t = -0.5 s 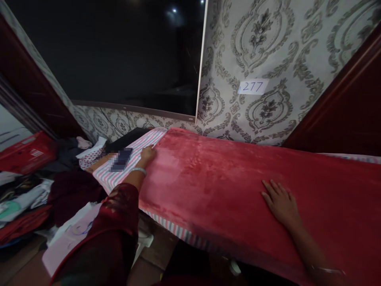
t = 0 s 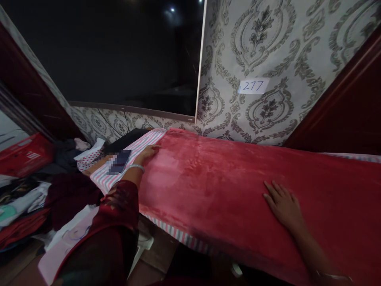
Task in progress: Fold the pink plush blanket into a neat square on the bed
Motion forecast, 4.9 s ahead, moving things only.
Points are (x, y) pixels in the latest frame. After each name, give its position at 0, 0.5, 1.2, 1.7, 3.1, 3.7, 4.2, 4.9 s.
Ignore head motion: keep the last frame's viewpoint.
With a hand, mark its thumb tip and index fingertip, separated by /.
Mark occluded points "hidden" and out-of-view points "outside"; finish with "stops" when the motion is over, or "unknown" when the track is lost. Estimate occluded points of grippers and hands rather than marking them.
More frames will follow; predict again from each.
pink plush blanket: (262, 203) (261, 202) (261, 201) hidden (256, 202) (252, 204) (250, 203) (280, 159)
left hand: (157, 153)/(159, 148) (154, 153)/(160, 150) (152, 141)/(153, 141) unknown
right hand: (266, 193)/(265, 183) (266, 193)/(265, 183) (264, 191)/(263, 181) (225, 172)/(228, 158) (263, 154)/(257, 153) (268, 172)/(268, 173) (298, 191)/(288, 184) outside

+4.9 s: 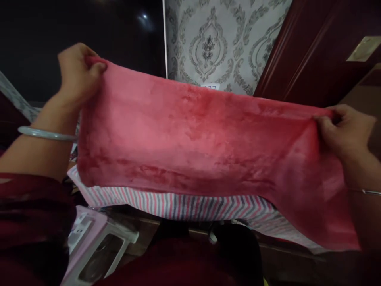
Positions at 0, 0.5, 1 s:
pink plush blanket: (229, 143) (224, 164) (216, 168)
left hand: (105, 65)/(100, 61) (148, 126)/(149, 124) (150, 140)/(149, 143)
right hand: (313, 114)/(316, 113) (241, 141)/(243, 141) (230, 150)/(231, 148)

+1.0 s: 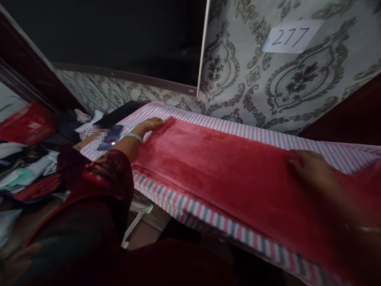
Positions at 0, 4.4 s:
pink plush blanket: (256, 183) (242, 140)
right hand: (288, 157)/(287, 153) (256, 164)/(250, 159)

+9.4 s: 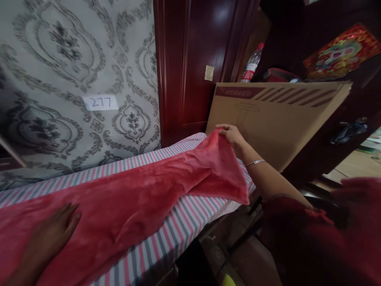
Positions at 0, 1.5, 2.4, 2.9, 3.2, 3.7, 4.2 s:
pink plush blanket: (113, 211) (57, 265) (65, 250) (49, 259) (46, 267) (47, 263) (50, 263)
left hand: (76, 218)/(80, 208) (151, 260)/(151, 235) (144, 258)/(144, 249) (115, 214)/(119, 210) (140, 253)/(139, 237) (158, 259)/(157, 263) (179, 277)/(179, 268)
right hand: (216, 130)/(215, 127) (103, 257)/(89, 257) (210, 223)/(198, 212) (192, 228)/(184, 226) (191, 235)/(183, 225) (187, 242)/(179, 239) (189, 248)/(181, 247)

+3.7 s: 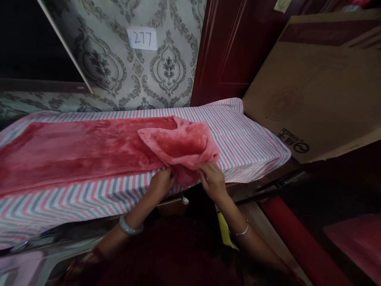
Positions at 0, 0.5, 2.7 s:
left hand: (175, 176)/(175, 179) (190, 187)/(190, 186) (155, 166)/(159, 155)

